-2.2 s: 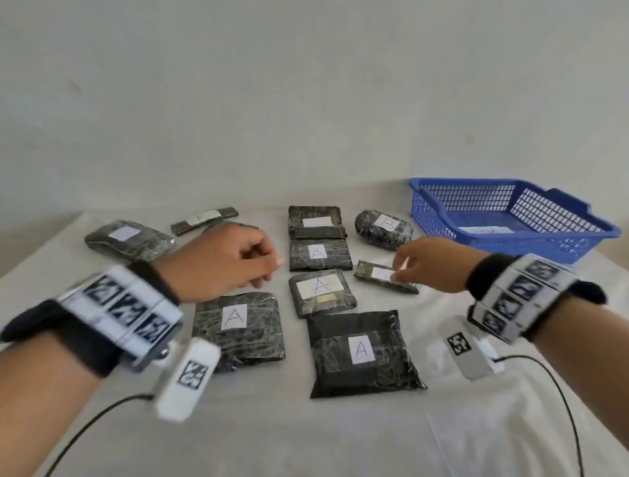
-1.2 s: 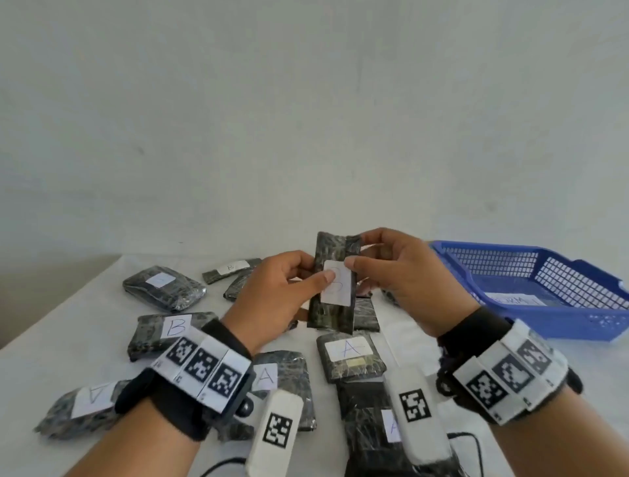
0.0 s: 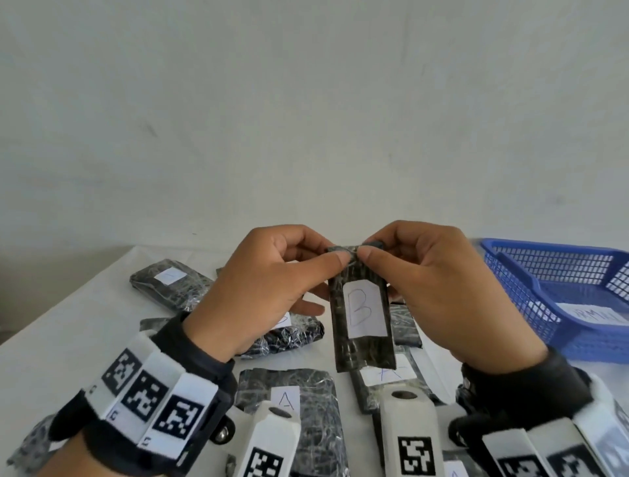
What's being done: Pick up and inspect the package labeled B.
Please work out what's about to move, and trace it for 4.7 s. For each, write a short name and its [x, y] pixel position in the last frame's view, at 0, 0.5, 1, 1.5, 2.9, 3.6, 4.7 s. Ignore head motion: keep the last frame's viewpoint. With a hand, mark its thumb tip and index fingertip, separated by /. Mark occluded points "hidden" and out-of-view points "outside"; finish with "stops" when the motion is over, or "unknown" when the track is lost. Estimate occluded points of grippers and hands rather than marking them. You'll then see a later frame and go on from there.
slim flat black package labeled B: [361, 308] [358, 310] [350, 297] [356, 297] [360, 274] [356, 253] [350, 244]
left hand: [344, 259]/[343, 264] [341, 264]/[346, 264] [339, 255]/[340, 245] [345, 260]/[346, 243] [355, 276]/[354, 211] [348, 272]/[339, 188] [344, 271]/[318, 178]
right hand: [359, 250]/[360, 267] [353, 251]/[363, 269] [360, 251]/[361, 263] [354, 243]/[359, 254] [361, 250]/[365, 236] [354, 261]/[366, 220] [343, 277]/[364, 181]

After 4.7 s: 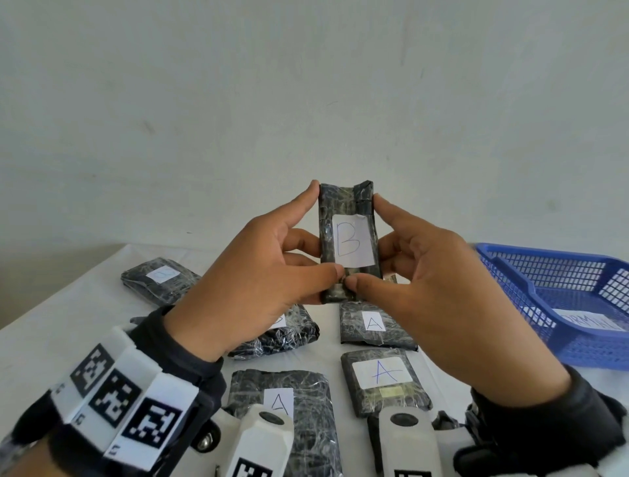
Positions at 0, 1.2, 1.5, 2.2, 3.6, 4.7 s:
slim flat black package labeled B: [349, 242] [351, 239] [362, 242] [363, 240] [361, 292] [365, 276]
left hand: [343, 268]/[317, 175] [341, 215]/[331, 249] [357, 233]/[368, 250] [351, 235]/[375, 242] [340, 240]/[345, 244] [349, 254]/[344, 224]
right hand: [341, 275]/[364, 178] [360, 244]/[365, 228] [371, 244]/[349, 249] [376, 233]/[357, 251] [370, 233]/[374, 252] [363, 243]/[367, 231]

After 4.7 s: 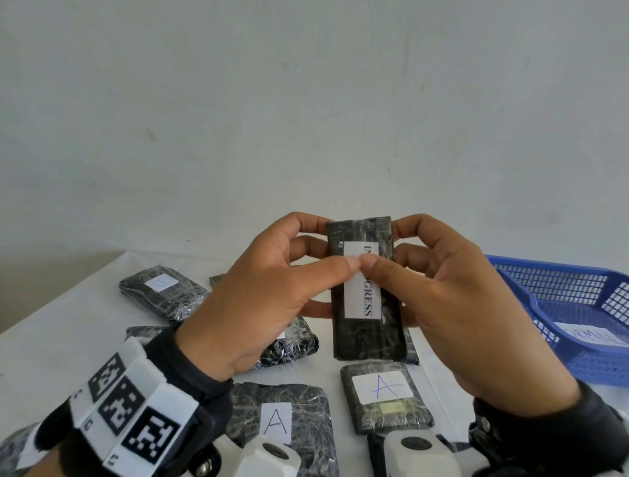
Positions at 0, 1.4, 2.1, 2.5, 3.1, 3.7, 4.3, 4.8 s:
slim flat black package labeled B: [366, 289] [352, 254] [373, 266] [361, 257] [352, 258] [358, 254] stops
left hand: [351, 267]/[345, 236] [336, 274]/[329, 198] [367, 269]/[352, 236] [364, 235]/[367, 272] [326, 229]/[344, 251] [326, 242]/[343, 242] [330, 239]/[341, 235] [327, 234]/[342, 234]
right hand: [364, 256]/[368, 244] [366, 290]/[371, 208] [379, 253]/[352, 258] [373, 251]/[338, 256] [371, 265]/[359, 255] [371, 239]/[365, 249] [366, 255]/[367, 245] [372, 248]/[367, 246]

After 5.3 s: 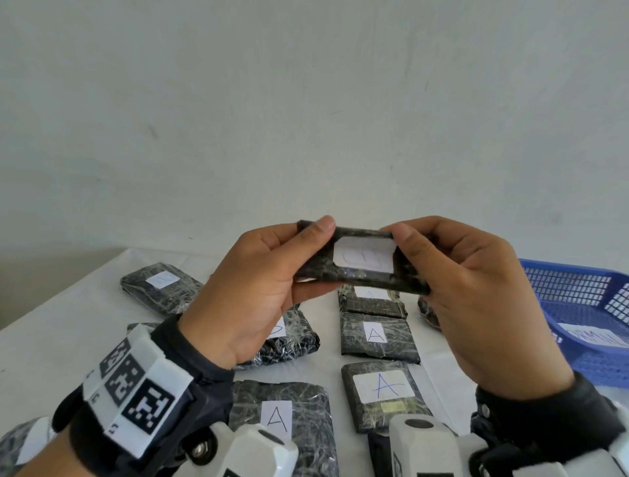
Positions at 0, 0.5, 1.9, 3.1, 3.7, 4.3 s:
slim flat black package labeled B: [364, 257] [353, 251] [354, 231] [336, 242] [353, 245] [360, 248]
left hand: [327, 226]/[349, 242] [321, 225]/[336, 236] [329, 236]/[330, 214] [357, 239]/[323, 213] [359, 215]/[374, 255] [355, 222]/[359, 260]
right hand: [401, 230]/[380, 243] [391, 239]/[380, 230] [384, 246]/[395, 207] [382, 229]/[357, 229] [368, 240]/[335, 247] [378, 224]/[334, 239]

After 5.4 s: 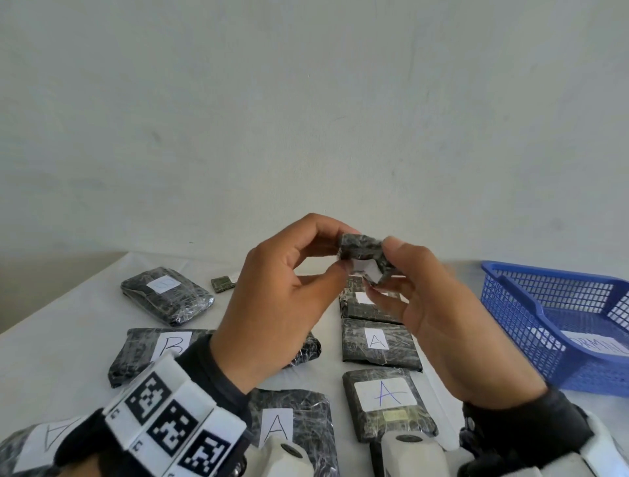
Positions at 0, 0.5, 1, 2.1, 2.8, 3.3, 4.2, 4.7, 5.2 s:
slim flat black package labeled B: [366, 258] [364, 262] [365, 263] [352, 277] [349, 295] [467, 318] [554, 293] [527, 309] hidden
left hand: [353, 271]/[359, 250] [343, 259]/[371, 269] [360, 252]/[369, 275] [330, 234]/[359, 274] [339, 271]/[343, 277] [421, 336]/[410, 334] [530, 294]/[526, 275] [527, 294]/[530, 284] [462, 270]/[452, 276]
right hand: [394, 246]/[348, 258] [376, 244]/[339, 263] [376, 249]/[346, 263] [372, 280]/[364, 295] [362, 290]/[398, 324] [494, 343]/[505, 353] [586, 299]/[585, 290] [528, 300]/[539, 303] [496, 260]/[509, 271]

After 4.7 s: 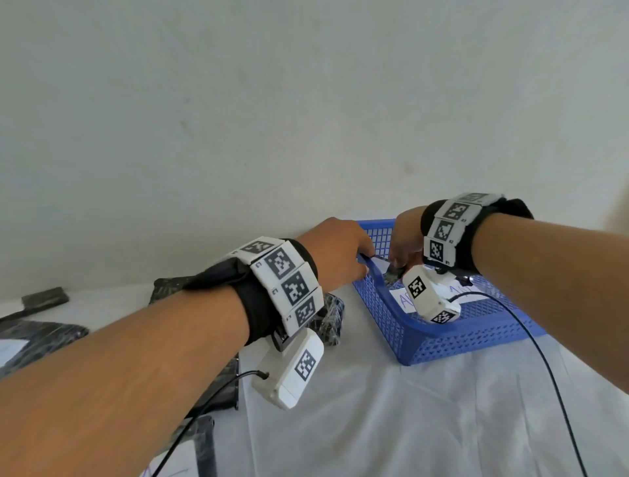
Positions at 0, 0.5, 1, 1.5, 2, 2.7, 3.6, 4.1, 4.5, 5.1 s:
thick rounded black package labeled B: [330, 319] [330, 319] [261, 294] hidden hidden hidden hidden hidden hidden hidden
left hand: [367, 261]/[375, 246] [289, 247]/[282, 256] [141, 276]/[119, 308] unknown
right hand: [384, 260]/[397, 260] [334, 224]/[351, 235] [274, 337]/[278, 272] unknown

